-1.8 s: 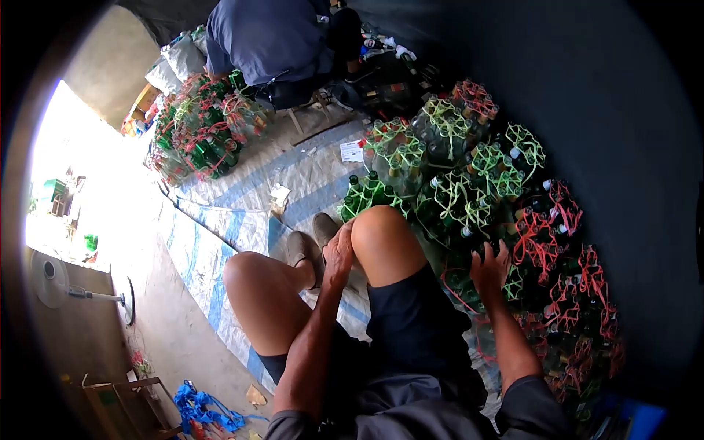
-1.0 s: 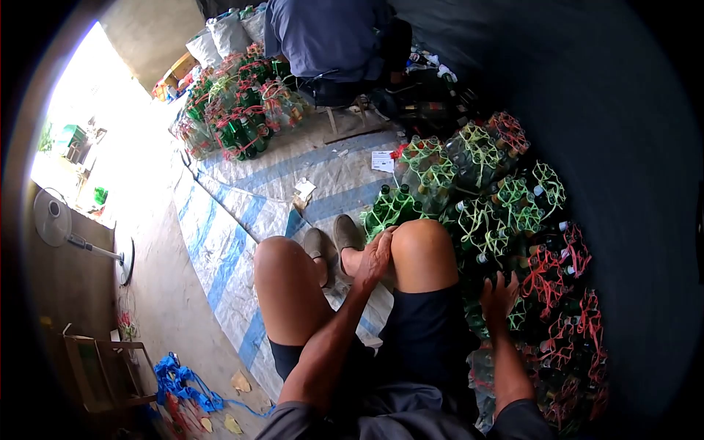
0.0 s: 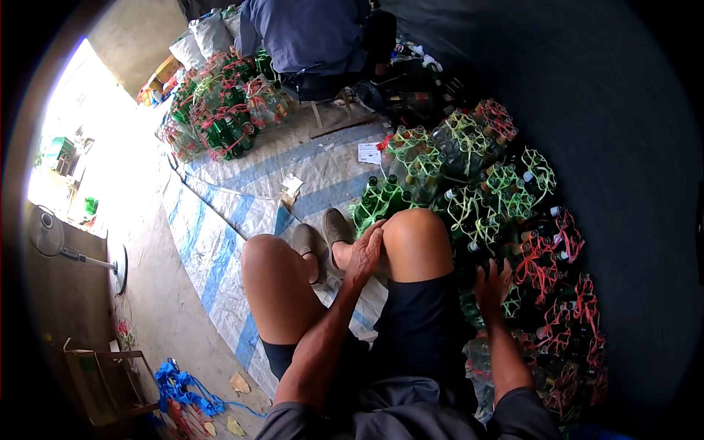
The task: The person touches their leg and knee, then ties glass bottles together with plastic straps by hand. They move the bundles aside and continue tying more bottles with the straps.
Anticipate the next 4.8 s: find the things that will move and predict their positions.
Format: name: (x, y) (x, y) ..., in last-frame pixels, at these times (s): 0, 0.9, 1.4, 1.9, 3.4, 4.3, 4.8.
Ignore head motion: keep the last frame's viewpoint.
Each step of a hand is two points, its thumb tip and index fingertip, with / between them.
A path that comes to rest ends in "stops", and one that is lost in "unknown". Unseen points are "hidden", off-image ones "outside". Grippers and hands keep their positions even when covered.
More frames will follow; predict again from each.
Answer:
left hand: (380, 228)/(385, 220) (370, 245)/(369, 240) (366, 253)/(366, 246) (366, 258)/(362, 258) (357, 250)/(360, 258) stops

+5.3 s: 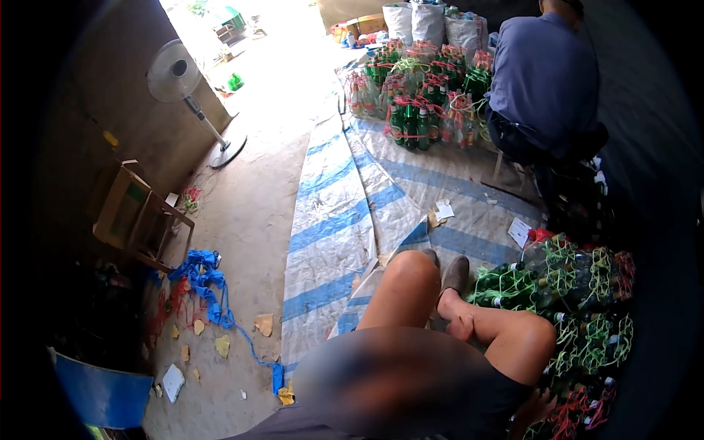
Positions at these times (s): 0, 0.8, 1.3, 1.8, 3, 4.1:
left hand: (468, 312)/(460, 315) (458, 310)/(459, 316) (484, 289)/(482, 283) (536, 287)/(533, 279) (543, 298)/(538, 304) (538, 291)/(534, 293)
right hand: (540, 391)/(549, 392) (534, 390)/(547, 387) (544, 373)/(556, 365) (547, 372)/(556, 365) (546, 371)/(557, 364) (537, 380)/(555, 370)

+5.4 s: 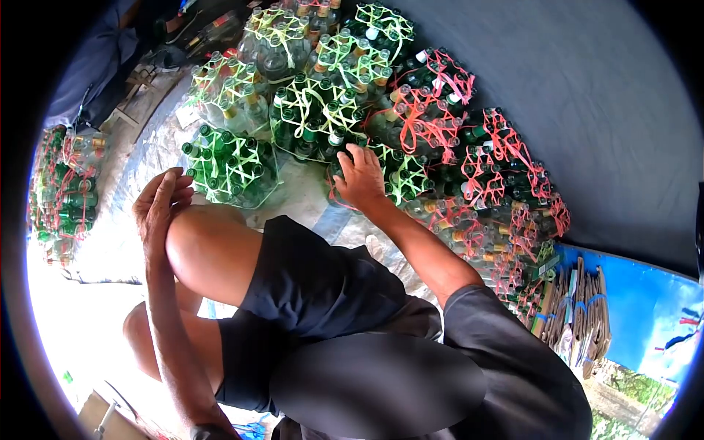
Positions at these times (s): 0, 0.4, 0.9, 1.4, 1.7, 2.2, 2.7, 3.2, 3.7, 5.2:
left hand: (169, 174)/(179, 170) (171, 174)/(182, 171) (178, 173)/(200, 170) (179, 173)/(200, 168) (178, 172)/(200, 168) (175, 174)/(198, 168) (178, 174)/(202, 167) (179, 174)/(201, 167) (176, 176)/(199, 169) (170, 188)/(192, 180)
right hand: (335, 178)/(340, 154) (334, 179)/(340, 156) (334, 180)/(343, 156) (345, 187)/(352, 161) (461, 202)/(470, 192) (496, 245)/(502, 238) (471, 224)/(481, 211) (425, 219)/(436, 201) (426, 219)/(434, 200) (348, 175)/(348, 148)

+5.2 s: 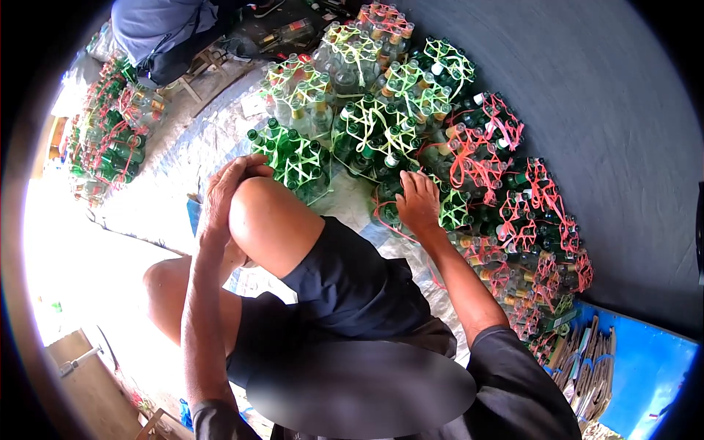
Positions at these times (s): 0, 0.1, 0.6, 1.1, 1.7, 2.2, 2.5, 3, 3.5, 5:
left hand: (243, 161)/(264, 161) (239, 157)/(263, 158) (236, 159)/(261, 160) (234, 158)/(260, 160) (236, 159)/(260, 160) (237, 159)/(258, 160) (237, 159)/(258, 160) (236, 167)/(250, 162) (227, 193)/(236, 181) (226, 182)/(238, 173)

